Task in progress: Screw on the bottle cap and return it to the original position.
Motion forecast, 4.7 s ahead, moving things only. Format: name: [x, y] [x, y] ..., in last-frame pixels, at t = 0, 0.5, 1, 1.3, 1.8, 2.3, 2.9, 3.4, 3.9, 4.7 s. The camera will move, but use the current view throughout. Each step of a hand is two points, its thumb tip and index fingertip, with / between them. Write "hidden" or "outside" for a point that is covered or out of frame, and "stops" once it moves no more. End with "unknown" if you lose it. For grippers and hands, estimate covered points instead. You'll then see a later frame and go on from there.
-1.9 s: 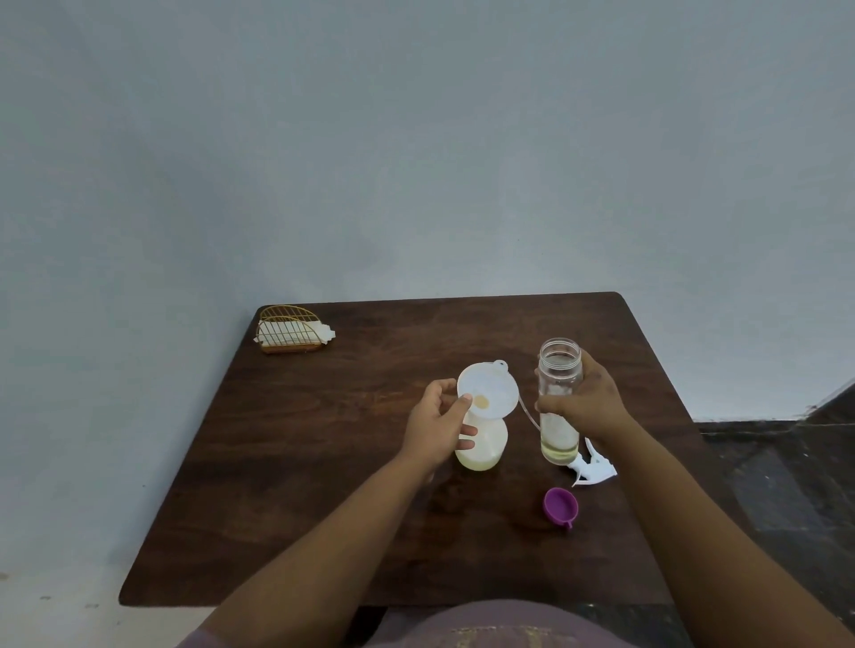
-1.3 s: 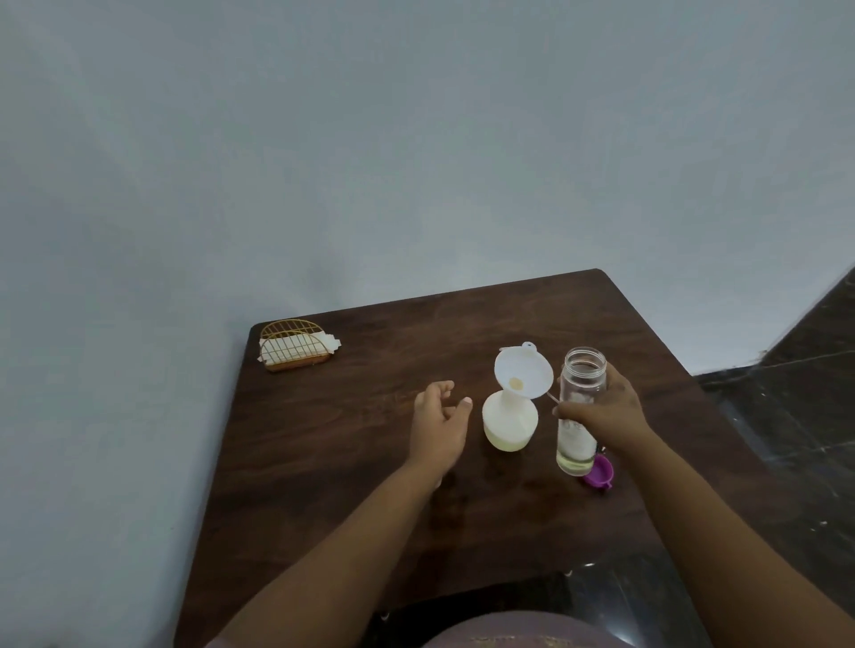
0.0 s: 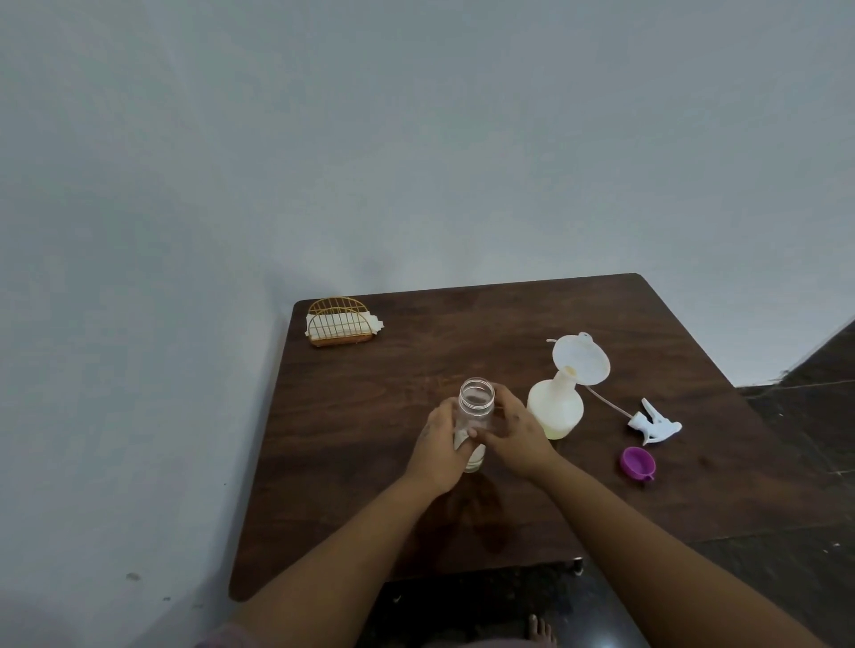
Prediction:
purple bottle cap: [637, 464] [637, 464] [637, 464] [637, 458] [618, 472] [547, 458] [510, 439] [487, 371] [469, 396] [483, 395]
left hand: [479, 433]/[465, 403] [468, 459]/[426, 429] [563, 500]/[538, 462] [580, 489]/[551, 454] [569, 495]/[536, 466] [557, 462]/[558, 464] [498, 440]/[507, 443] [506, 413]/[455, 364] [467, 388]/[477, 391] [491, 425]/[491, 386]
right hand: [470, 430]/[476, 389] [490, 447]/[508, 399] [627, 482]/[629, 448] [640, 491]/[629, 455] [638, 475]/[625, 457] [575, 460]/[558, 442] [513, 461]/[498, 422] [483, 395]/[476, 349] [461, 406]/[457, 373] [459, 403]/[499, 408]

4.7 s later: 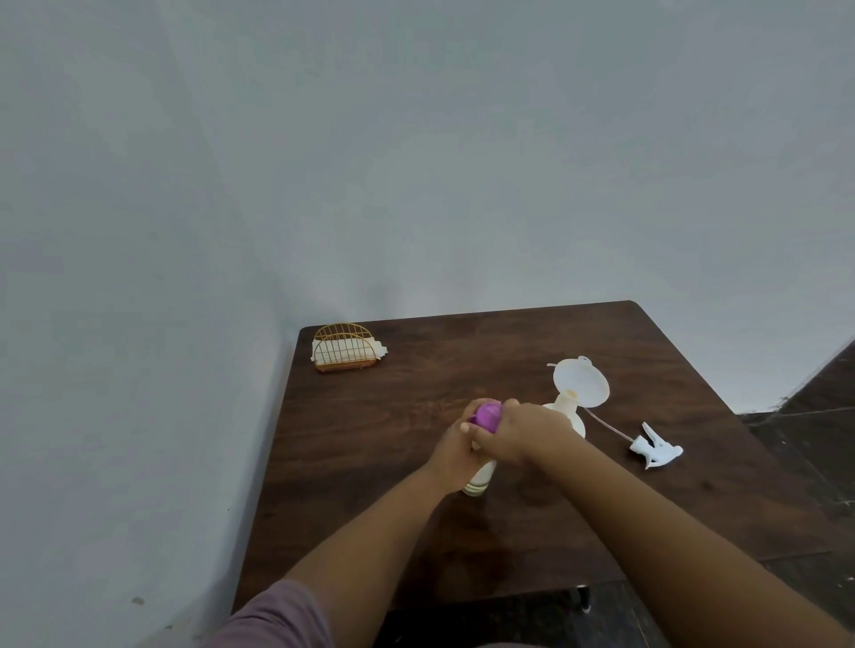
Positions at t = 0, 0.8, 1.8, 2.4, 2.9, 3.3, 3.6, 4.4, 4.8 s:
left hand: [496, 447]/[495, 408] [494, 444]/[482, 407] [493, 454]/[486, 414] [487, 458]/[487, 420] [485, 460]/[481, 418] [491, 455]/[483, 429] [493, 442]/[481, 417] stops
right hand: [464, 424]/[503, 429] [474, 437]/[461, 400] [469, 430]/[477, 405] [457, 420]/[486, 414] [460, 419]/[473, 405] [457, 407]/[478, 405] [468, 403]/[488, 410] [467, 401]/[487, 413] [462, 396]/[485, 413]

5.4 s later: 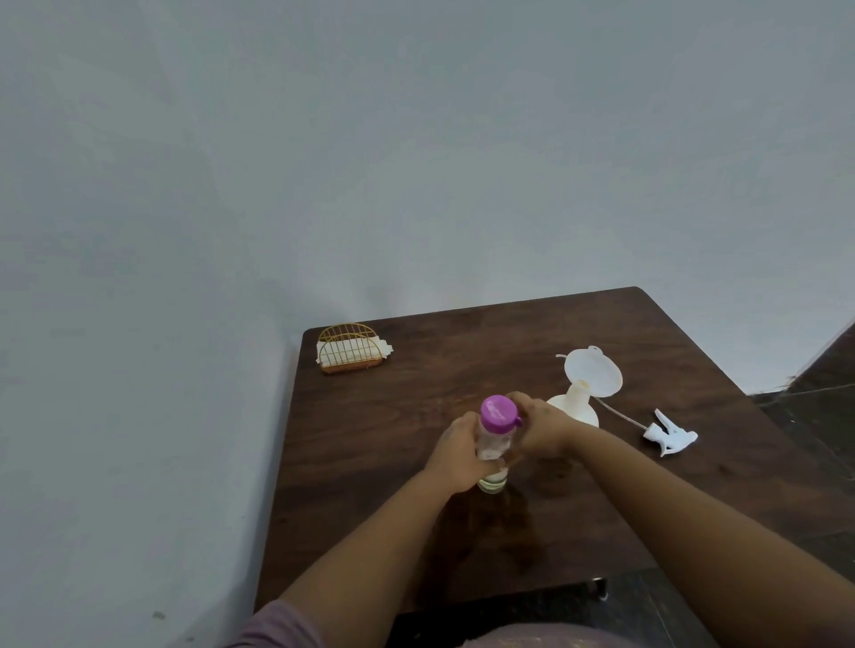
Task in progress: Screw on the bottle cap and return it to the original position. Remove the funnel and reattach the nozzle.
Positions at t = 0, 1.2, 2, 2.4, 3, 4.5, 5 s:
clear bottle: [494, 452] [425, 298] [423, 306] stops
purple bottle cap: [500, 413] [422, 253] [421, 267] stops
left hand: [508, 466]/[491, 422] [425, 276]/[415, 267] [424, 284]/[411, 267] [420, 288]/[408, 270] [420, 291]/[409, 274] [525, 373]/[506, 356] [576, 386]/[563, 369]
right hand: [498, 466]/[493, 406] [421, 268]/[425, 246] [418, 284]/[422, 259] [416, 284]/[420, 261] [415, 288]/[427, 269] [579, 299]/[572, 305] [601, 374]/[610, 366]

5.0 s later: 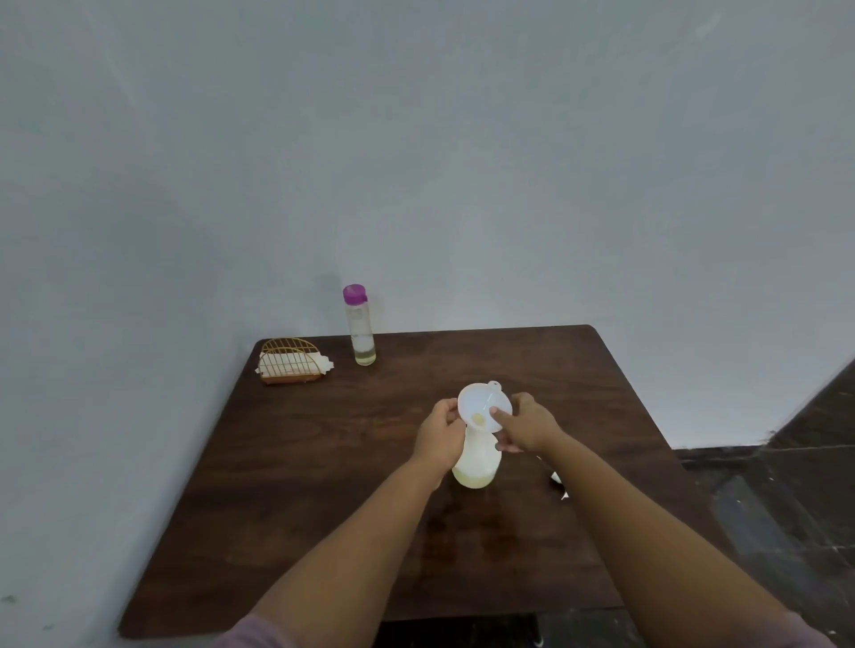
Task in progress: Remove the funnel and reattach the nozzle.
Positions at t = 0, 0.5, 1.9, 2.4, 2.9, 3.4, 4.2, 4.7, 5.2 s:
white funnel: [484, 406] [478, 391] [481, 401] [483, 396] [501, 372] [443, 344] [416, 340] [413, 343] [408, 332]
left hand: [465, 420]/[460, 402] [492, 430]/[477, 423] [489, 434]/[475, 421] [488, 433]/[476, 418] [501, 440]/[464, 405] [431, 344]/[422, 332] [418, 346]/[399, 318] [412, 353]/[400, 324] [426, 340]/[422, 330]
right hand: [491, 410]/[510, 403] [504, 388]/[496, 387] [504, 393]/[502, 380] [503, 390]/[499, 379] [523, 368]/[516, 368] [461, 344]/[450, 342] [427, 348]/[426, 335] [421, 346]/[421, 333] [431, 340]/[428, 329]

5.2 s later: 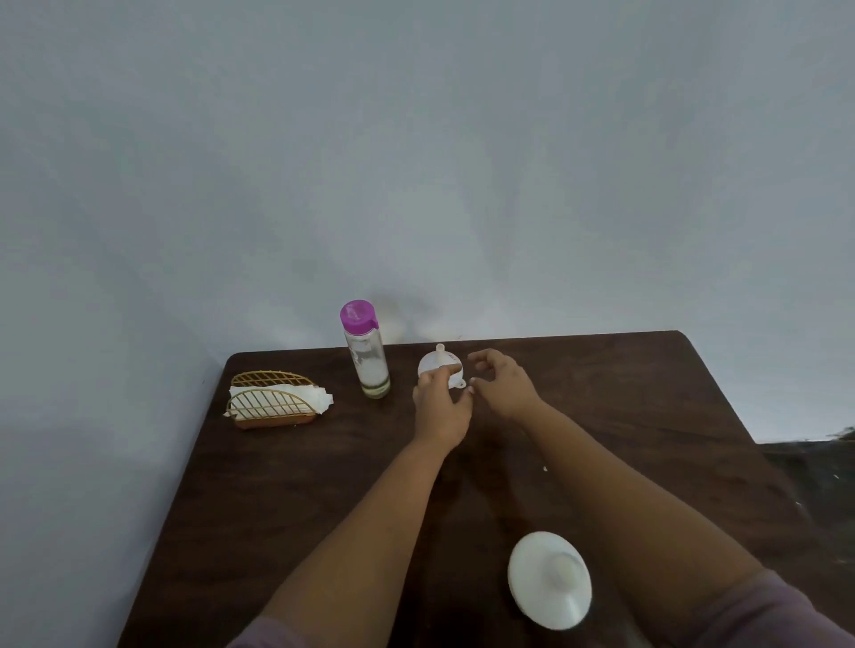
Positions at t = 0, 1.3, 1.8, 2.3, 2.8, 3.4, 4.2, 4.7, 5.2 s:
white spray nozzle with tube: hidden [697, 624] [846, 618] outside outside [592, 568] [584, 556] [580, 557] [577, 548]
left hand: [468, 386]/[459, 365] outside/[567, 636] [559, 553]/[538, 515] [562, 541]/[565, 528] [559, 595]/[554, 540] [582, 594]/[547, 537] [563, 595]/[548, 538] [574, 594]/[556, 535] [564, 598]/[560, 541]
right hand: [474, 383]/[468, 361] [675, 636]/[689, 599] [821, 647]/[827, 617] outside outside [613, 601]/[579, 575] [561, 577]/[579, 511] [573, 605]/[592, 563] [538, 589]/[569, 552]

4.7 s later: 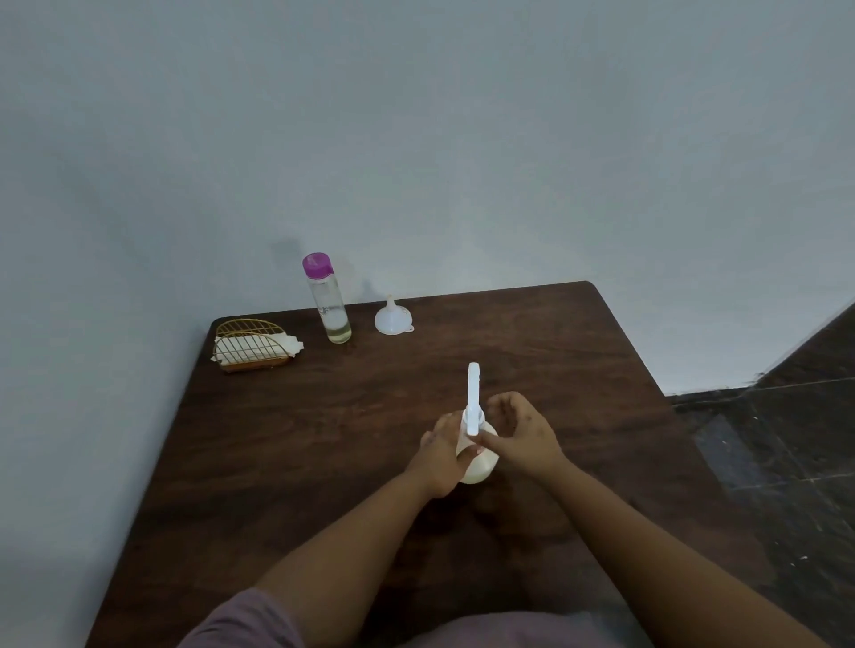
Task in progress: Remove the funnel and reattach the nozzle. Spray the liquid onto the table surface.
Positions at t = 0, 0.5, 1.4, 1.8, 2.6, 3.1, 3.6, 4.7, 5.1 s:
white spray bottle body: [477, 454] [472, 463] [474, 460] [470, 455] [462, 467] [464, 476] [461, 479] [464, 457] [480, 480]
left hand: [479, 442]/[470, 410] [473, 447]/[473, 413] [473, 443]/[466, 410] [471, 446]/[464, 414] [490, 474]/[478, 427] [480, 463]/[473, 427] [478, 462]/[469, 417] [481, 471]/[458, 417] [495, 502]/[472, 434]
right hand: [469, 433]/[486, 411] [448, 431]/[474, 411] [457, 437]/[482, 433] [464, 423]/[471, 417] [434, 415]/[434, 401] [434, 419]/[437, 412] [438, 410]/[441, 408] [446, 424]/[472, 417] [464, 427]/[466, 395]

